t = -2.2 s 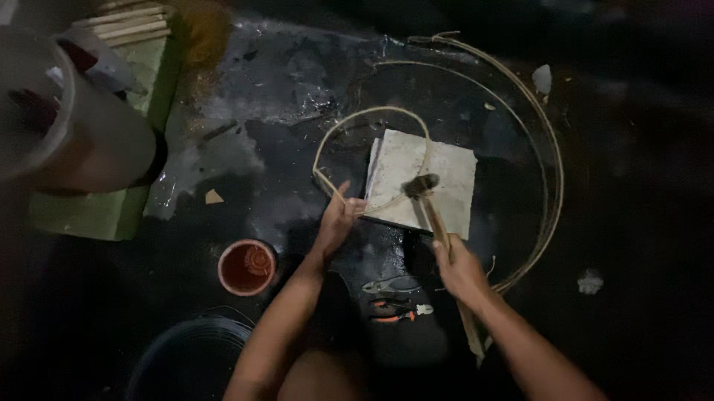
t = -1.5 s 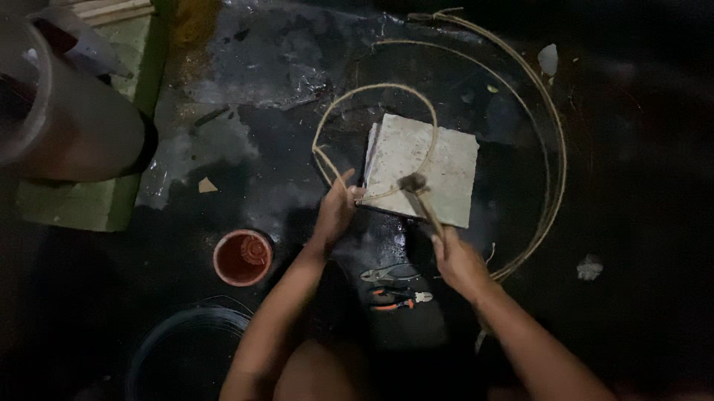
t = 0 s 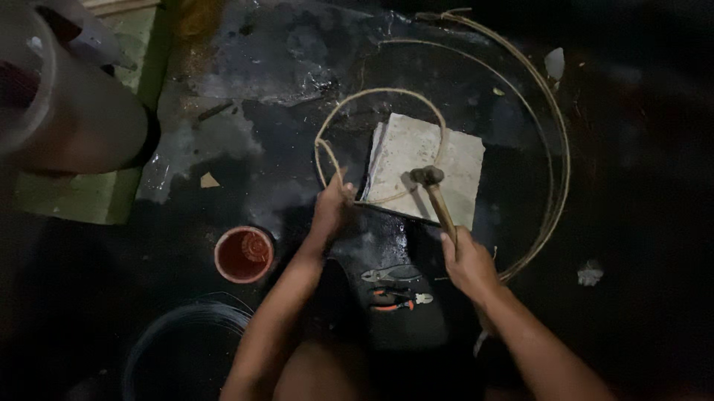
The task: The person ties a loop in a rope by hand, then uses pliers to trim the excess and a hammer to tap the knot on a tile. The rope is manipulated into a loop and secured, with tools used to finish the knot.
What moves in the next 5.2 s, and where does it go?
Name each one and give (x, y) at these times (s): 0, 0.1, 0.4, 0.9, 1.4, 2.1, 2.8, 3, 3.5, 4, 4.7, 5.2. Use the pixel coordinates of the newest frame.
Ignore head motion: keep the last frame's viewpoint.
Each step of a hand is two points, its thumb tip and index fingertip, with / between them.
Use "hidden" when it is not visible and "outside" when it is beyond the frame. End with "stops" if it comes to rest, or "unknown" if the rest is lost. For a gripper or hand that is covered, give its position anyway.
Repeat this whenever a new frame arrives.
wooden-handled hammer: (446, 222) (446, 225) (442, 230) (437, 232) (424, 237) (446, 224) (426, 225) (424, 226) (416, 228) (418, 228) (429, 226) (416, 231)
small knotted rope loop: (380, 147) (381, 148) (383, 148) (384, 147) (388, 148) (411, 142) (409, 145) (408, 149) (370, 134) (364, 148) (416, 145) (411, 142)
left hand: (352, 179)/(346, 160) (352, 180)/(346, 162) (352, 180)/(346, 163) (351, 180)/(346, 166) (356, 180)/(352, 166) (374, 215)/(388, 187) (368, 220)/(384, 191) (370, 213)/(383, 193) (349, 211)/(323, 188) (311, 161)/(347, 164) (382, 195)/(333, 148) (376, 198)/(334, 151)
right hand: (444, 237)/(452, 234) (442, 241)/(450, 237) (438, 246)/(446, 247) (433, 246)/(443, 247) (424, 253)/(435, 255) (443, 239)/(448, 236) (424, 239)/(433, 240) (422, 241)/(429, 244) (417, 243)/(427, 244) (417, 243)/(427, 243) (426, 239)/(429, 239) (414, 245)/(425, 247)

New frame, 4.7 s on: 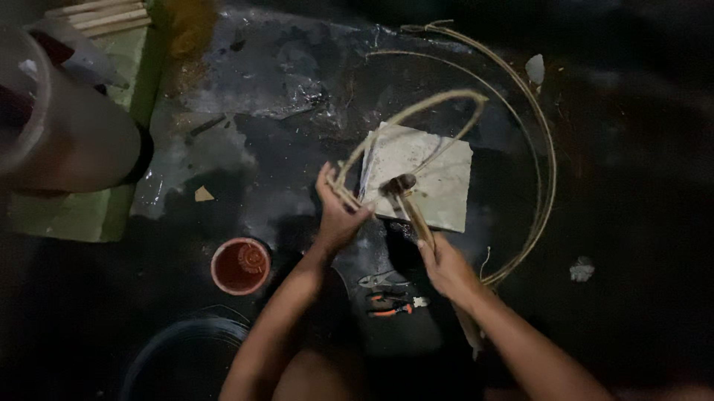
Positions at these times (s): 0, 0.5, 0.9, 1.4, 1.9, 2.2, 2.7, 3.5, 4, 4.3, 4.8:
wooden-handled hammer: (423, 229) (410, 236) (408, 237) (416, 228) (422, 223) (421, 222) (430, 221) (423, 226) (424, 224) (426, 220) (424, 226)
right hand: (420, 242)/(423, 242) (410, 249)/(420, 251) (408, 252)/(418, 253) (416, 244)/(425, 242) (421, 237)/(433, 238) stops

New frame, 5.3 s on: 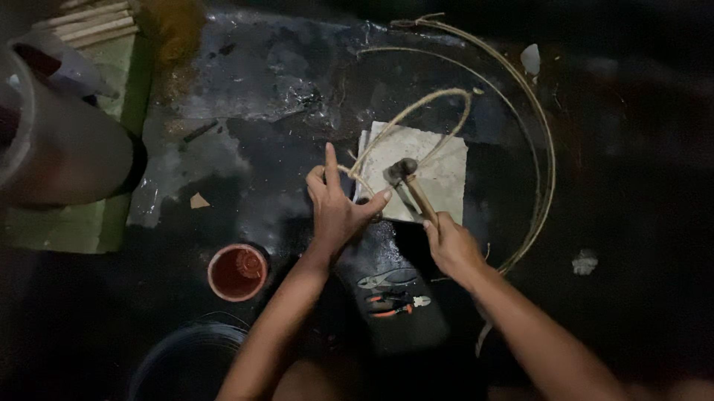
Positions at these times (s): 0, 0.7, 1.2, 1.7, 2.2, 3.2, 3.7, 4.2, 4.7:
wooden-handled hammer: (430, 213) (434, 212) (431, 213) (438, 209) (454, 212) (423, 216) (431, 216) (432, 215) (436, 212)
small knotted rope loop: (404, 146) (406, 143) (410, 140) (414, 139) (390, 152) (392, 145) (397, 145) (401, 142) (394, 188)
left hand: (386, 197)/(323, 146) (393, 191)/(331, 138) (398, 191)/(340, 134) (406, 183)/(347, 122) (379, 198)/(317, 144) (390, 189)/(328, 131) (394, 190)/(335, 128) (400, 180)/(336, 121) (370, 209)/(365, 185)
right hand: (426, 224)/(434, 225) (430, 223)/(438, 226) (429, 221)/(439, 222) (435, 216)/(443, 218) (449, 223)/(451, 226) (422, 227)/(429, 229) (431, 226)/(439, 227) (430, 223)/(440, 226) (431, 218)/(439, 220)

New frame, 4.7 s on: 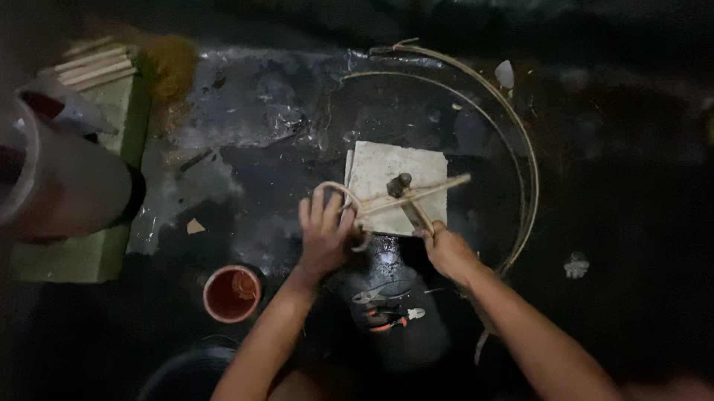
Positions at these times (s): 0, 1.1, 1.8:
small knotted rope loop: (383, 203) (364, 177) (365, 178)
left hand: (360, 225)/(354, 202) (351, 235)/(362, 210) (348, 237)/(359, 216)
right hand: (423, 230)/(431, 232) (421, 247)/(426, 247) (415, 239)/(424, 242)

